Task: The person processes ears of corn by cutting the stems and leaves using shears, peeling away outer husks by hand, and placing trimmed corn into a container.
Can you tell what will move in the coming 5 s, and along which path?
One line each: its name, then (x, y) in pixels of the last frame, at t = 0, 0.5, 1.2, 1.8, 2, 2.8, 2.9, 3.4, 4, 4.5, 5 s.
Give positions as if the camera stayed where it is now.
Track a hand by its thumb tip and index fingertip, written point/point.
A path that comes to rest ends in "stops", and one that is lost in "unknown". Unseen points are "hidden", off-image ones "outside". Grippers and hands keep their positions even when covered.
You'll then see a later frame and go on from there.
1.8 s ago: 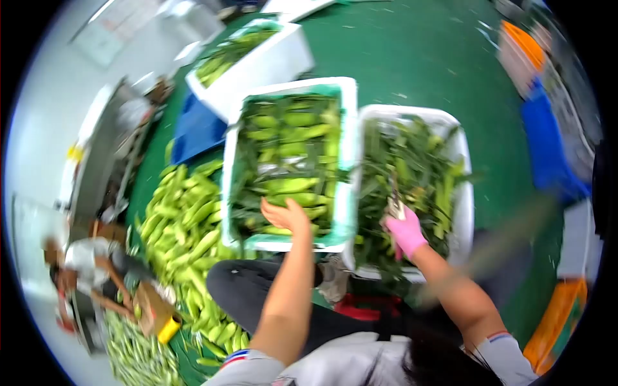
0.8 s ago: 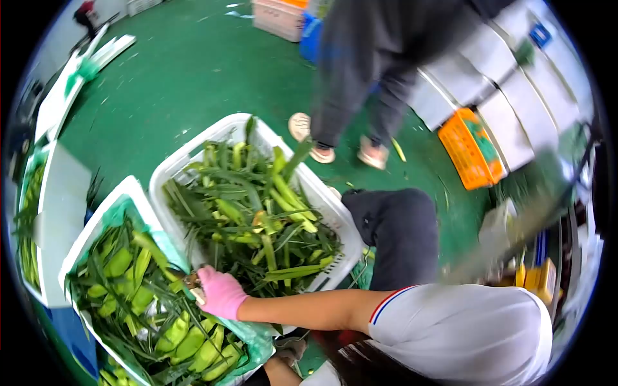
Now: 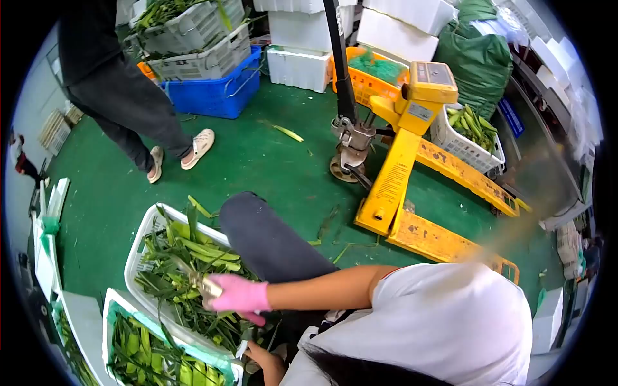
metal pruning shears: (201, 282) (424, 75) (337, 138) (320, 175) (318, 180) (316, 182) (321, 183) (321, 189) (334, 67) (294, 123) (294, 264)
white plastic basket of husks: (188, 280) (203, 278) (233, 274) (223, 269) (223, 273) (226, 309) (225, 305) (225, 287) (208, 282) (196, 274) (174, 272)
left hand: (245, 336)/(246, 334) (260, 339)/(248, 335) (292, 349)/(286, 346) (294, 344)/(289, 340) (293, 341)/(287, 335) (304, 339)/(299, 332) (299, 334)/(292, 328) (296, 331)/(295, 316) (280, 336)/(267, 321) (248, 325)/(241, 306) (188, 309)/(191, 309)
right hand: (207, 307)/(207, 298) (369, 121)/(364, 69) (321, 157)/(314, 141) (312, 191)/(306, 179) (308, 196)/(303, 183) (311, 198)/(302, 186) (316, 199)/(307, 187) (321, 188)/(309, 182) (331, 45)/(317, 44) (286, 140)/(293, 132) (307, 272)/(305, 259)

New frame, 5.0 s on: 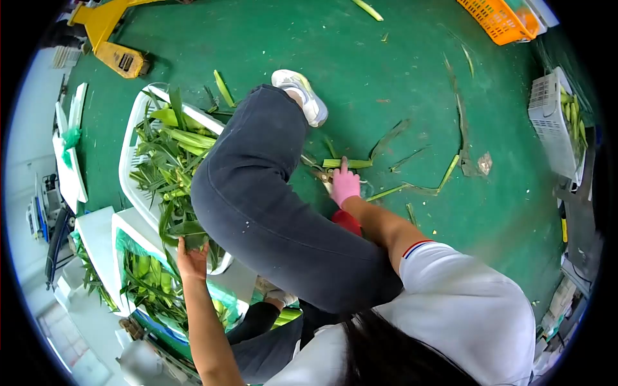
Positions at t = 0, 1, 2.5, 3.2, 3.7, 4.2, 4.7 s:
metal pruning shears: (323, 175) (99, 198) (122, 137) (118, 207) (114, 168) (116, 208) (121, 154)
white plastic basket of husks: (177, 174) (189, 171) stops
red plastic stool: (348, 223) (331, 249) (277, 229) stops
green plastic scrap: hidden (138, 196) (153, 190) stops
ear of corn in green husk: hidden hidden hidden (148, 228) (140, 207) (145, 249) (133, 244)
left hand: (181, 236)/(188, 230) (315, 248)/(324, 253) (165, 246)/(166, 250) (127, 237)/(144, 222) (122, 203)/(140, 195) (135, 247)/(139, 233) (126, 248)/(135, 234)
right hand: (336, 190)/(338, 172) (114, 219)/(110, 199) (117, 145)/(131, 148) (128, 235)/(123, 202) (115, 191)/(119, 185) (120, 216)/(108, 208) (125, 171)/(124, 155)

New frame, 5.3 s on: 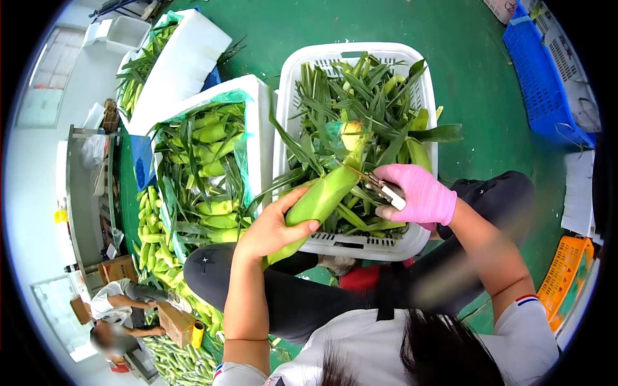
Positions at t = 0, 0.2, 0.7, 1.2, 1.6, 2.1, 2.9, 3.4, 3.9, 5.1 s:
metal pruning shears: (381, 186) (387, 181) (394, 184) (399, 191) (376, 230) (365, 199) (373, 151) (347, 172) (384, 154) (340, 175)
ear of corn in green husk: (317, 205) (307, 197) (327, 203) (325, 230) (328, 231) (255, 171) (282, 181) (328, 199) (337, 193) (227, 243)
left hand: (319, 225)/(313, 190) (313, 212)/(307, 180) (323, 232)/(319, 185) (308, 251)/(337, 222) (311, 239)/(343, 228) (213, 182)/(233, 168) (308, 188)/(289, 172) (333, 202)/(321, 180) (347, 210)/(315, 191) (234, 277)/(229, 236)
right hand: (383, 213)/(378, 179) (384, 219)/(377, 201) (393, 223)/(384, 206) (398, 232)/(383, 217) (375, 260)/(368, 248) (356, 234)/(366, 187) (360, 183)/(357, 169) (349, 206)/(336, 187) (368, 189)/(355, 167) (332, 196)/(326, 167)

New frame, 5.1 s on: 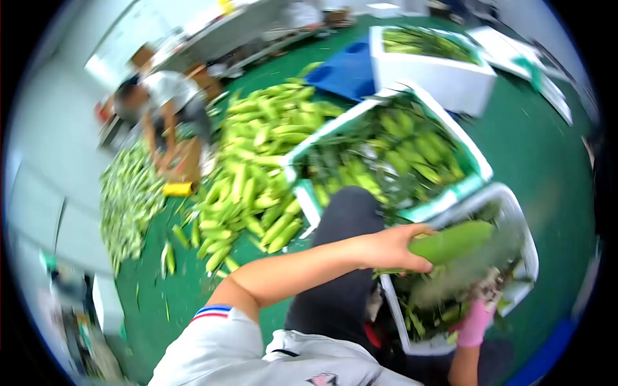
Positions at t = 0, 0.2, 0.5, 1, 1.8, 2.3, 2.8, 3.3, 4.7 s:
metal pruning shears: (491, 285) (482, 284) (467, 298) (467, 289) (496, 287) (491, 300) (500, 307) (483, 292) (490, 305)
ear of corn in green husk: (446, 245) (332, 149) (244, 166) hidden hidden hidden hidden hidden hidden
ear of corn in green husk: hidden hidden (363, 178) (365, 181) (479, 196) (473, 270) (476, 258) (471, 265) (457, 273)
left hand: (430, 266)/(435, 237) (325, 165)/(330, 144) (246, 156)/(242, 156) (346, 164)/(355, 158) (458, 211)/(469, 181) (457, 278)/(474, 256) (460, 255)/(480, 240) (475, 250)/(494, 242) (473, 286)/(470, 277)
right hand: (478, 288)/(487, 273) (481, 283)/(481, 275) (468, 296)/(468, 290) (456, 286)/(459, 280) (482, 294)/(501, 277) (480, 309)/(486, 301) (491, 317)/(494, 318) (468, 303)/(479, 287) (478, 317)/(481, 307)

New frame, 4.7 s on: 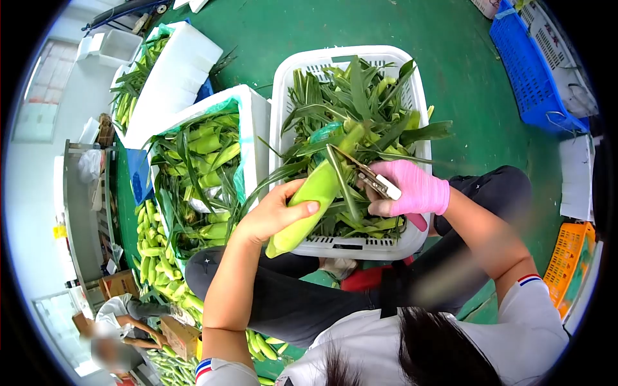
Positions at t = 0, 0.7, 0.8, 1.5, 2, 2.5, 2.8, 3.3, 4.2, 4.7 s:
metal pruning shears: (372, 179) (372, 149) (386, 132) (337, 165) (339, 152) (332, 174) (374, 154) (363, 160) (332, 215) (341, 191)
ear of corn in green husk: (311, 201) (337, 200) (329, 196) (322, 197) (324, 193) (319, 223) (346, 194) (331, 200) (199, 284) hidden
left hand: (320, 206)/(322, 189) (328, 200)/(347, 185) (320, 199)/(340, 178) (328, 215)/(319, 179) (323, 223)/(316, 192) (319, 247)/(316, 207) (338, 214)/(327, 218) (313, 204)/(320, 208) (192, 293)/(210, 277) (210, 230)/(212, 220)
right hand: (372, 211)/(369, 189) (364, 179)/(364, 175) (378, 165)/(371, 160) (345, 205)/(329, 172) (348, 179)/(331, 154) (333, 213)/(319, 186) (366, 197)/(356, 177) (355, 201)/(345, 179) (328, 243)/(317, 220) (343, 195)/(333, 196)

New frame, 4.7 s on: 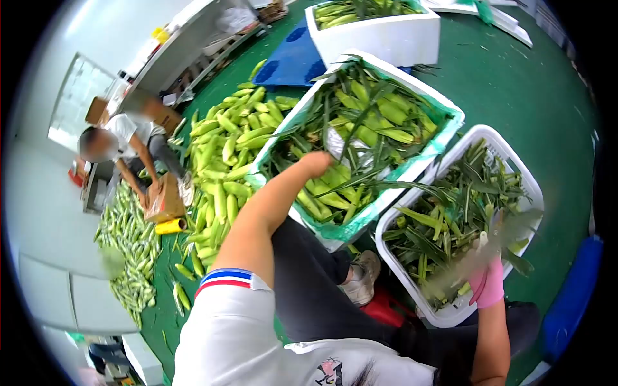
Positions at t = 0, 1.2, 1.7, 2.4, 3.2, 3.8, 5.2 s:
metal pruning shears: (488, 246) (482, 247) (517, 247) (506, 256) (522, 244) (487, 273) (510, 230)
ear of corn in green husk: (333, 180) (440, 216) (433, 210) (475, 210) (420, 229) (430, 251) (308, 175)
left hand: (323, 165)/(332, 160) (446, 249)/(448, 215) (451, 236)/(452, 210) (499, 219)/(494, 206) (448, 215)/(449, 227) (472, 270)/(466, 262) (301, 145)/(321, 150)
right hand: (487, 249)/(479, 244) (473, 264)/(481, 247) (501, 274)/(500, 265) (491, 274)/(502, 252) (516, 252)/(529, 238) (477, 291)/(484, 273) (503, 233)/(502, 225)

